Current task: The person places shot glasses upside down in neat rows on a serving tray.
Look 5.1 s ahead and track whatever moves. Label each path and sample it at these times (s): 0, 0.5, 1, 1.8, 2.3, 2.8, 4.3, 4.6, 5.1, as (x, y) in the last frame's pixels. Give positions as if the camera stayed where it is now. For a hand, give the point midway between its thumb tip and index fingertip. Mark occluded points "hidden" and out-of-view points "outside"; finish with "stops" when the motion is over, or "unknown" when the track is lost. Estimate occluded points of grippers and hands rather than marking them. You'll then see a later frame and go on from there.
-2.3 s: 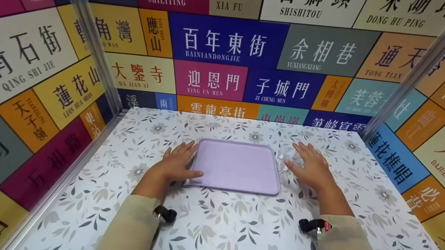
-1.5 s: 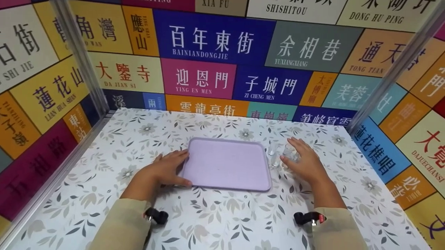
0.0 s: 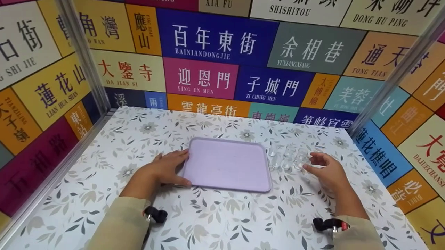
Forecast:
clear shot glass: (298, 163) (299, 163) (300, 163) (301, 147) (271, 144) (230, 144) (205, 168) stops
right hand: (310, 156) (303, 162) (302, 161) (303, 145) (273, 139) (236, 138) (207, 161) (208, 160) (230, 149)

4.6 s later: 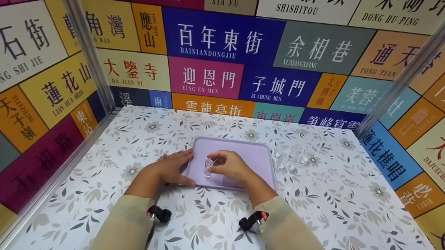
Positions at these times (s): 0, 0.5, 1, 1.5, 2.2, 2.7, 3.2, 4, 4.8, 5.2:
clear shot glass: (305, 158) (305, 158) (305, 158) (305, 158) (305, 158) (305, 158) (306, 158) (310, 147) (263, 144) (246, 149)
right hand: (212, 160) (235, 149) (266, 140) (297, 137) (317, 141) (309, 152) (307, 154) (311, 141) (272, 140) (250, 146)

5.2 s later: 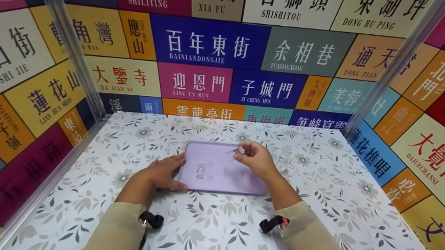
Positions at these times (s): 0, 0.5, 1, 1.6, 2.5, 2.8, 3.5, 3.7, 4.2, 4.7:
clear shot glass: (236, 151) (221, 164) (213, 168) (212, 172) stops
right hand: (241, 148) (225, 157) (216, 161) (214, 165) (237, 146) (254, 142) (282, 143) (287, 146) (288, 154) (285, 163)

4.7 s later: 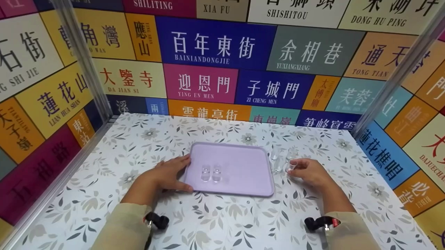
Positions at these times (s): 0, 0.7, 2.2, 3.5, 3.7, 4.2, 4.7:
clear shot glass: (289, 167) (294, 160) (274, 144) (234, 152) (232, 161) (229, 169) (228, 172)
right hand: (292, 164) (298, 156) (277, 142) (239, 146) (235, 154) (232, 163) (231, 166)

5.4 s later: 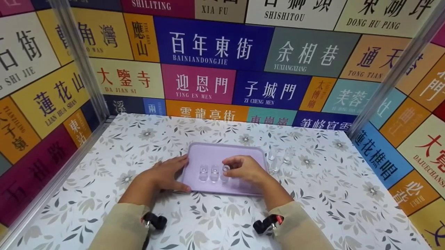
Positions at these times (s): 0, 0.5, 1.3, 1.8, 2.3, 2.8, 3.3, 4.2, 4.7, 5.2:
clear shot glass: (289, 156) (289, 156) (289, 156) (289, 156) (289, 156) (288, 156) (288, 155) (287, 141) (271, 143) (259, 144)
right hand: (228, 165) (248, 144) (283, 137) (294, 138) (294, 144) (289, 154) (289, 155) (289, 141) (272, 142) (263, 144)

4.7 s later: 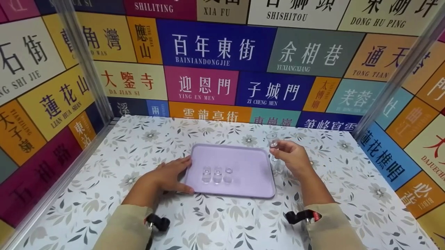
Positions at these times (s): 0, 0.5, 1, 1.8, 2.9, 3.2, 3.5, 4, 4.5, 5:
clear shot glass: (274, 144) (262, 145) (251, 152) (245, 163) (239, 175) stops
right hand: (275, 143) (266, 145) (257, 149) (249, 156) (245, 165) (253, 157) (268, 154) (287, 149) (286, 156) (283, 165)

